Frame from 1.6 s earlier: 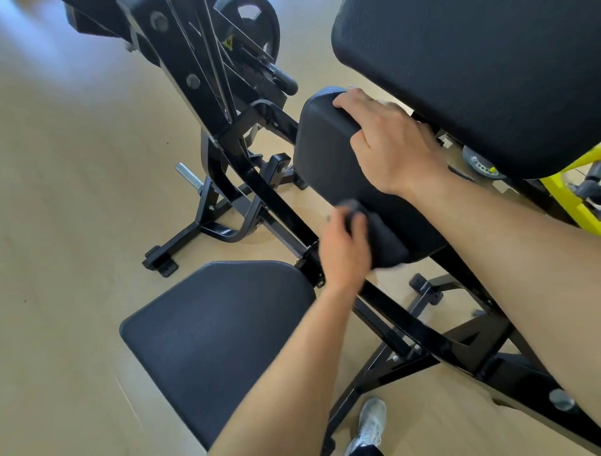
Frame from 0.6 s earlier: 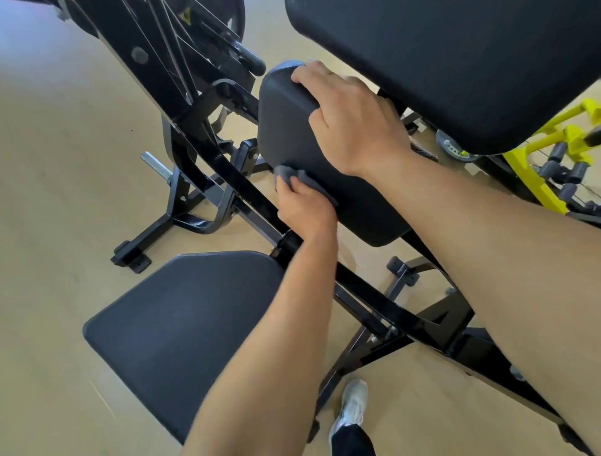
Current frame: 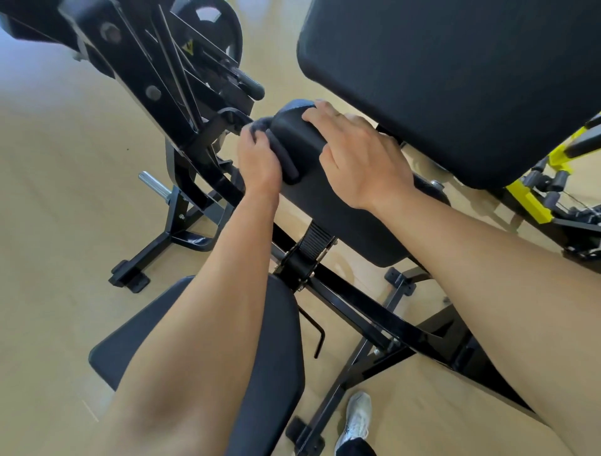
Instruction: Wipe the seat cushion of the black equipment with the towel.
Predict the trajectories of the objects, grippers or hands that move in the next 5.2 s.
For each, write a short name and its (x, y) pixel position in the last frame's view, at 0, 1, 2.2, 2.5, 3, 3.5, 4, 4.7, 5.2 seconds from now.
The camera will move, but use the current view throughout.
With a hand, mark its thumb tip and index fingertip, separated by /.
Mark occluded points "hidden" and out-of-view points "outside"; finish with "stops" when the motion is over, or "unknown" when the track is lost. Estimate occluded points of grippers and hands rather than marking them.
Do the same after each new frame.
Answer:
gray and purple towel: (274, 146) (290, 134) (339, 243) (392, 282) (385, 270) (438, 225) (394, 175) (368, 267) (410, 310)
left hand: (257, 136)/(272, 128) (271, 119)/(286, 121) (326, 241)/(332, 231) (379, 270)/(391, 264) (376, 278)/(380, 284) (430, 247)/(426, 265) (385, 181)/(382, 205) (347, 267)/(350, 261) (401, 308)/(377, 287)
right hand: (334, 143)/(312, 118) (331, 147)/(314, 115) (367, 185)/(355, 189) (441, 273)/(435, 260) (395, 263)/(377, 255) (445, 228)/(447, 195) (413, 185)/(398, 172) (367, 284)/(371, 265) (421, 315)/(401, 319)

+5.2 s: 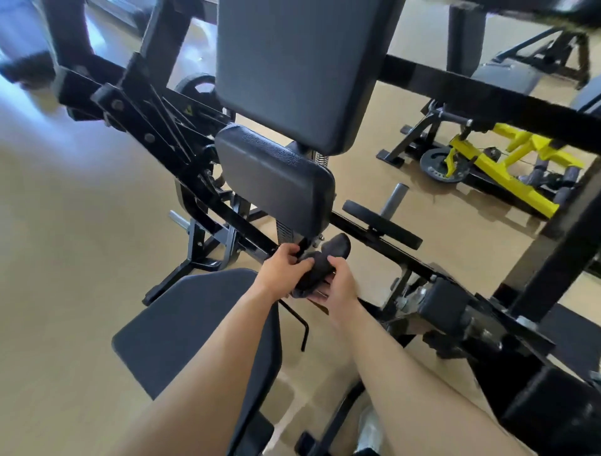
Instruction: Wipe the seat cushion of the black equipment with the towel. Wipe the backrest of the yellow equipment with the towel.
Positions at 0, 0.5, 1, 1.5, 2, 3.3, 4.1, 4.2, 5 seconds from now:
gray and purple towel: (322, 261) (299, 278) (330, 352) outside hidden outside outside outside (534, 0)
left hand: (313, 260)/(302, 250) (285, 280)/(291, 254) (322, 325)/(311, 306) outside unknown
right hand: (328, 263)/(312, 267) (304, 279)/(292, 258) (312, 368)/(338, 306) outside unknown

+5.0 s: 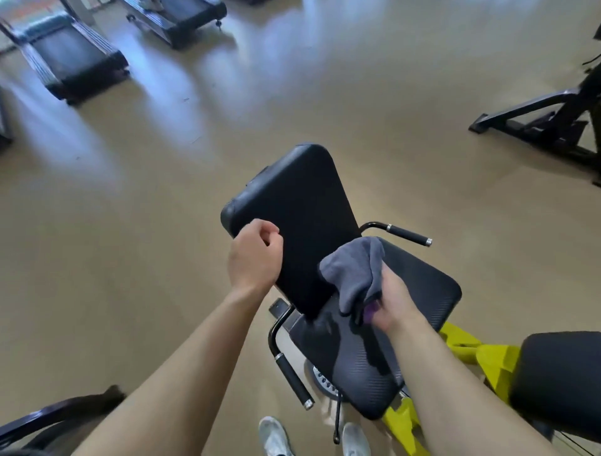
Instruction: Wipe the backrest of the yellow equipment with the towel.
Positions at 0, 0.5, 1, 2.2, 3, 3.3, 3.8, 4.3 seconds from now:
gray and purple towel: (355, 275) (274, 193) (300, 146) (334, 168) (293, 192) (301, 194) (281, 253) (332, 234)
left hand: (270, 232)/(278, 232) (228, 186)/(238, 182) (232, 181)/(240, 178) (273, 165)/(282, 156) (265, 170)/(272, 160) (244, 183)/(254, 175) (252, 231)/(263, 230) (293, 281)/(302, 281)
right hand: (362, 255)/(350, 261) (252, 208)/(264, 203) (279, 161)/(280, 155) (331, 180)/(339, 168) (259, 205)/(288, 196) (273, 201)/(284, 203) (283, 253)/(282, 265) (338, 225)/(329, 229)

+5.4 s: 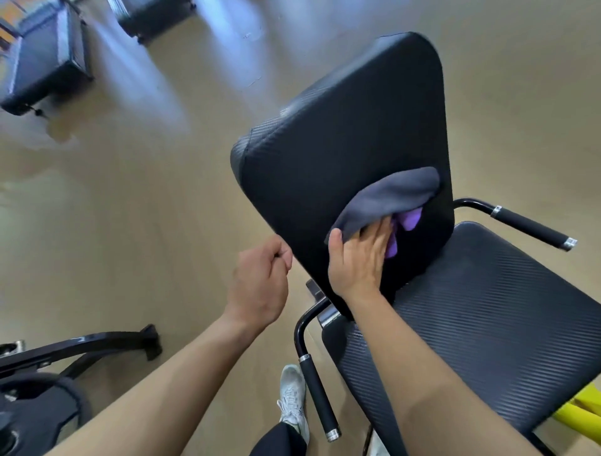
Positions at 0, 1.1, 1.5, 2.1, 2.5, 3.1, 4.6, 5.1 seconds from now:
gray and purple towel: (390, 202) (380, 291) (394, 299) (405, 302) (427, 281) (398, 297) (448, 75) (441, 81)
left hand: (272, 263)/(283, 270) (310, 333)/(324, 340) (344, 339)/(356, 342) (375, 335)/(385, 316) (377, 334)/(387, 317) (353, 320)/(368, 313) (370, 260)/(388, 254) (400, 257)/(419, 247)
right hand: (334, 230)/(357, 216) (348, 280)/(374, 289) (380, 310)/(385, 309) (406, 292)/(410, 289) (427, 265)/(432, 262) (369, 319)/(375, 304) (451, 69)/(422, 90) (448, 82)/(421, 100)

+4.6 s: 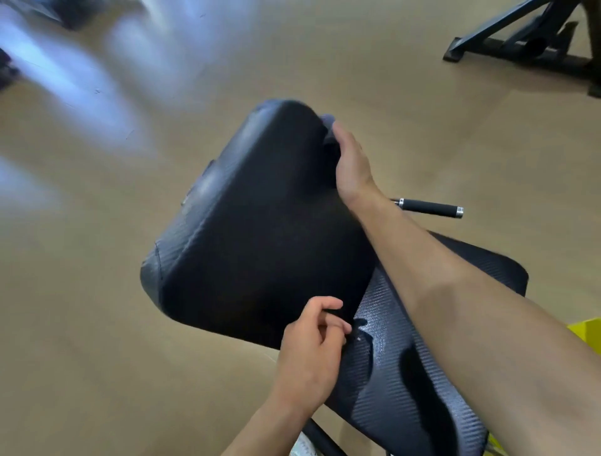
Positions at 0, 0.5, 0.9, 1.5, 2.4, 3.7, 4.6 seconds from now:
gray and purple towel: (329, 129) (324, 132) (359, 192) (377, 227) (336, 345) (263, 354) (181, 305)
left hand: (331, 318)/(345, 306) (356, 303)/(368, 288) (369, 330)/(379, 316) (367, 340)/(378, 329) (301, 401)/(304, 390) (286, 346)/(293, 347) (220, 331)/(208, 312)
right hand: (330, 126)/(312, 143) (330, 131)/(313, 151) (360, 191)/(339, 208) (377, 224)/(358, 231) (337, 334)/(318, 331) (291, 350)/(293, 366) (273, 285)/(272, 297)

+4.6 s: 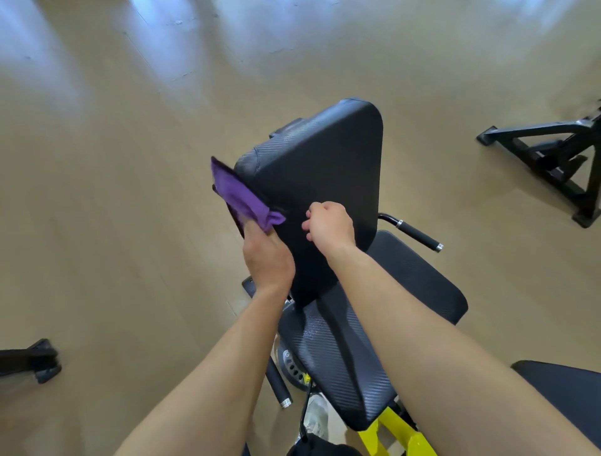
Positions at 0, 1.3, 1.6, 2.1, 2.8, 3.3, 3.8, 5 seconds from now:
gray and purple towel: (244, 197) (334, 211) (325, 159) (368, 157) (369, 228) (353, 210) (346, 236) (299, 243)
left hand: (263, 225)/(256, 213) (286, 145)/(302, 136) (293, 139)/(307, 135) (344, 141)/(346, 115) (340, 127)/(346, 116) (323, 138)/(328, 133) (322, 141)/(327, 142) (252, 189)/(262, 166)
right hand: (314, 209)/(305, 220) (321, 229)/(326, 214) (312, 159)/(337, 136) (358, 156)/(382, 141) (352, 214)/(349, 228) (335, 229)/(346, 216) (327, 232)/(337, 233) (272, 241)/(279, 231)

